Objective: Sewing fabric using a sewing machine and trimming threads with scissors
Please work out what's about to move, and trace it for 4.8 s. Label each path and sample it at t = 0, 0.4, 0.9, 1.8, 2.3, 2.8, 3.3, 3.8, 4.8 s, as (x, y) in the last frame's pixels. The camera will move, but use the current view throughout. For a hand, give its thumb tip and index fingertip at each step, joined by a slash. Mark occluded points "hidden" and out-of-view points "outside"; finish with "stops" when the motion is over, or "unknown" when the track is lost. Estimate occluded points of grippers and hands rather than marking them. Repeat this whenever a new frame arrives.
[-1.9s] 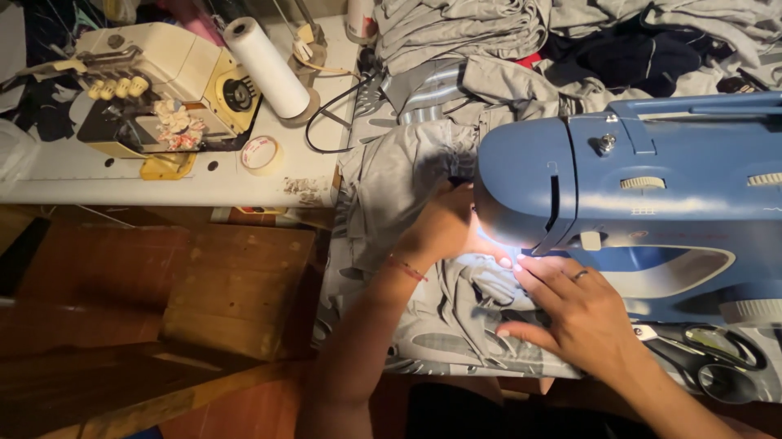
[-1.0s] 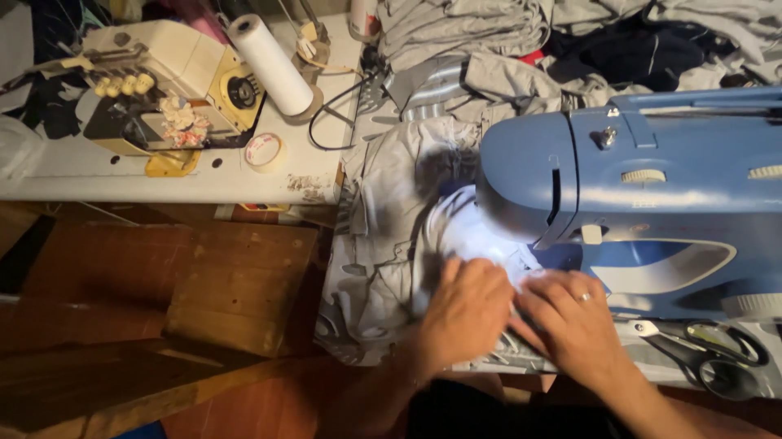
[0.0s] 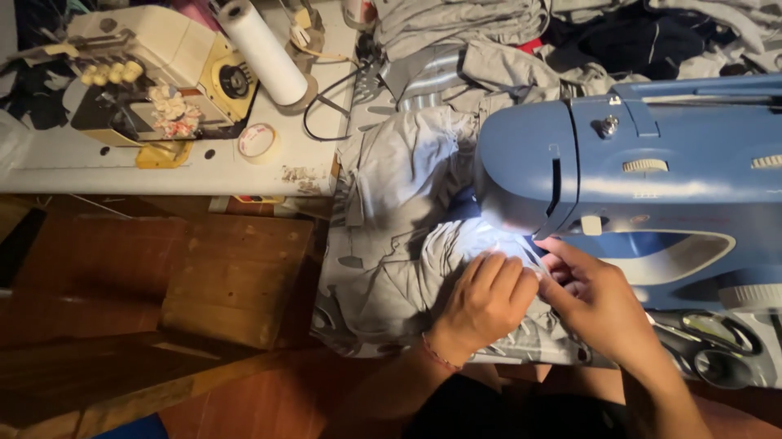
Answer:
gray fabric piece with navy cuff: (452, 266) (443, 266) (444, 263) (472, 276) (476, 264) (469, 256) (448, 250) (444, 256) (439, 256)
left hand: (520, 265)/(520, 284) (517, 251)/(518, 258) (522, 256)/(521, 266) (516, 268)/(493, 233) (512, 257)/(481, 203) (480, 236)/(474, 247) (511, 288)/(507, 270) (527, 260)/(529, 261) (514, 262)/(523, 264)
right hand: (540, 280)/(537, 248) (544, 276)/(540, 279) (540, 284)/(540, 277) (517, 307)/(525, 269) (508, 312)/(517, 253) (507, 314)/(521, 254) (539, 320)/(532, 316) (548, 288)/(551, 262) (539, 275)/(540, 276)

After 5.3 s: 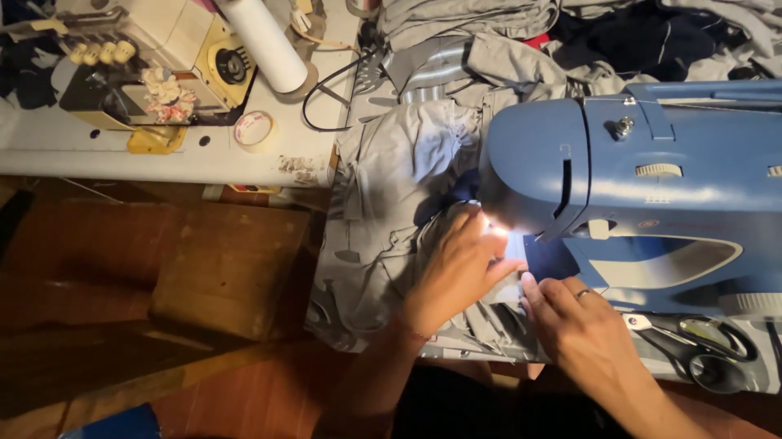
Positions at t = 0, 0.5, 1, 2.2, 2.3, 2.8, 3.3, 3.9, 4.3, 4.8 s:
gray fabric piece with navy cuff: (440, 250) (459, 261) (455, 251) (445, 237) (444, 237) stops
left hand: (526, 270)/(502, 260) (512, 244)/(495, 203) (480, 195)/(490, 178) (514, 259)/(515, 270) (516, 259)/(510, 276) (522, 252)/(530, 253) (518, 249)/(518, 258) (521, 254)/(526, 266) stops
right hand: (529, 301)/(527, 276) (503, 312)/(522, 269) (498, 293)/(521, 250) (534, 270)/(531, 251) (544, 262)/(536, 249) (553, 266)/(548, 256) (545, 274)/(541, 263) (557, 260)/(555, 264) (541, 264)/(573, 248) (538, 271)/(561, 262)

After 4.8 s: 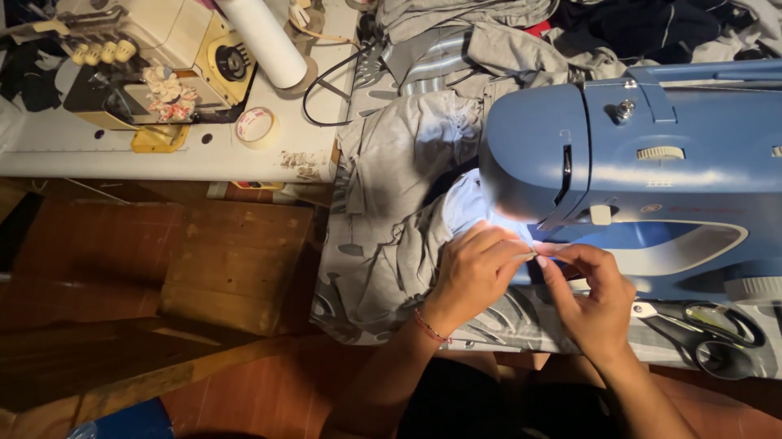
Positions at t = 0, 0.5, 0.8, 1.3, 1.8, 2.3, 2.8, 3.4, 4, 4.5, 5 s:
left hand: (524, 246)/(530, 250) (530, 246)/(528, 249) (532, 252)/(531, 253) (508, 249)/(524, 241) (514, 273)/(512, 250) (517, 255)/(523, 243) (520, 262)/(502, 247) (517, 242)/(512, 186) (504, 219)/(505, 189) (499, 195)/(509, 168) (490, 193)/(491, 185)
right hand: (540, 260)/(563, 251) (542, 258)/(556, 254) (527, 256)/(529, 246) (536, 263)/(532, 260) (533, 291)/(529, 263) (535, 275)/(533, 266) (537, 307)/(532, 273) (524, 290)/(526, 252) (516, 277)/(525, 232) (514, 271)/(531, 229) (599, 246)/(588, 225)

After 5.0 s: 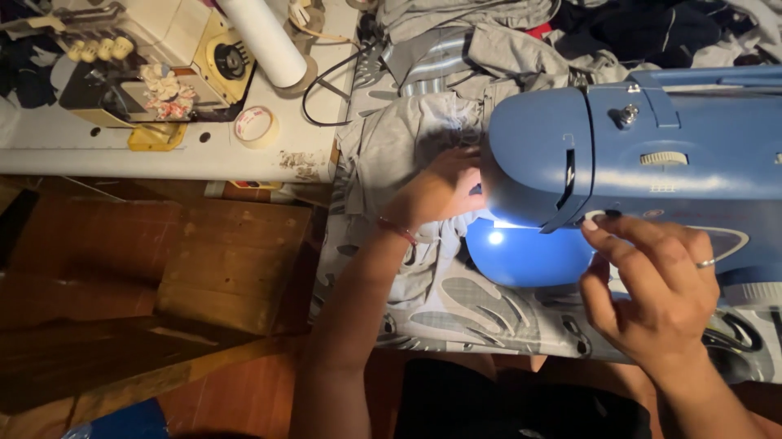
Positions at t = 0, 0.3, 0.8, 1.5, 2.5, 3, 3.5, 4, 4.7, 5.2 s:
gray fabric piece with navy cuff: (440, 232) (440, 231) (447, 227) (413, 242) (390, 226) (383, 231) (386, 242) (388, 240) (387, 243) (409, 252)
black-handled scissors: (727, 339) (727, 339) (727, 339) hidden (527, 348) (449, 306) (481, 326) (490, 390) (494, 356) (509, 286)
left hand: (489, 194)/(491, 185) (483, 192)/(482, 186) (477, 180)/(480, 164) (383, 281)/(367, 283) (409, 266)/(410, 239) (402, 266)/(399, 260) (442, 293)/(438, 279) (430, 314)/(425, 306) (432, 321)/(427, 315) (376, 351)/(386, 353)
right hand: (600, 250)/(589, 228) (591, 252)/(590, 242) (591, 227)/(596, 253) (591, 373)/(573, 351) (521, 388)/(517, 374) (437, 298)/(445, 275) (462, 329)/(475, 325) (518, 427)/(510, 426) (516, 393)/(523, 404) (465, 303)/(478, 293)

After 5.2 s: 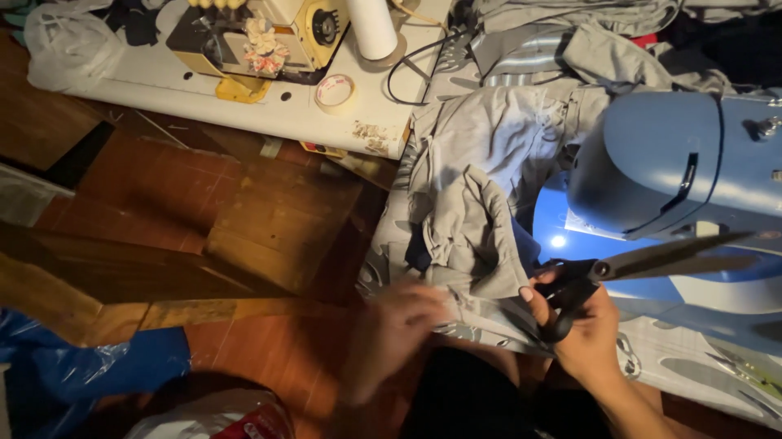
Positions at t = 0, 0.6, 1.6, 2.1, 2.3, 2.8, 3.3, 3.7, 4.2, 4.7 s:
gray fabric piece with navy cuff: (473, 234) (467, 230) (469, 224) (472, 223) (473, 222) (473, 233) (473, 233) (473, 242) (481, 270) (495, 262)
black-handled scissors: (599, 271) (581, 291) (553, 366) (552, 376) (550, 369) (619, 353) (645, 331) (692, 360) stops
left hand: (432, 317)/(441, 321) (504, 284)/(494, 277) (500, 285)/(505, 284) (492, 283)/(496, 280) (494, 287)/(498, 285) (463, 316)/(468, 321) (414, 336)/(418, 327) (456, 225)/(451, 218) (431, 265)/(434, 217) (475, 237)/(484, 209)
right hand: (528, 290)/(543, 282) (513, 292)/(527, 299) (563, 412)/(571, 437) (570, 430)/outside (569, 422)/(564, 432) (630, 408)/(623, 381) (704, 374)/(695, 339) (538, 289)/(540, 235) (604, 372)/(606, 342) outside

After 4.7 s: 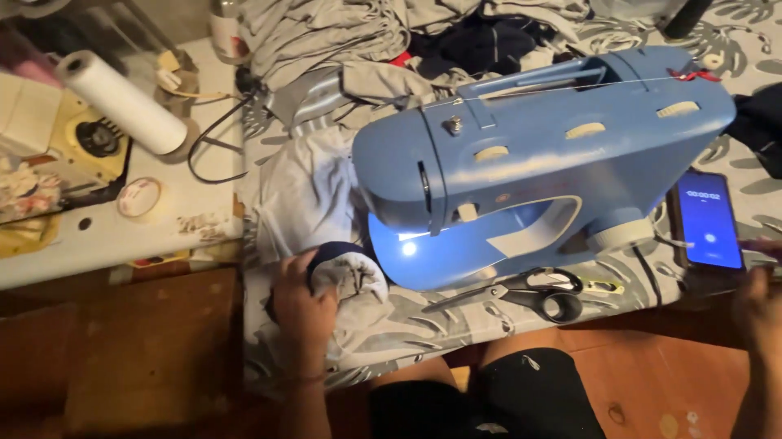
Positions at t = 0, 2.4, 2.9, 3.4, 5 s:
left hand: (322, 280)/(314, 253) (457, 426)/(472, 390) (428, 383)/(432, 365) (373, 366)/(375, 355) (315, 259)/(295, 239)

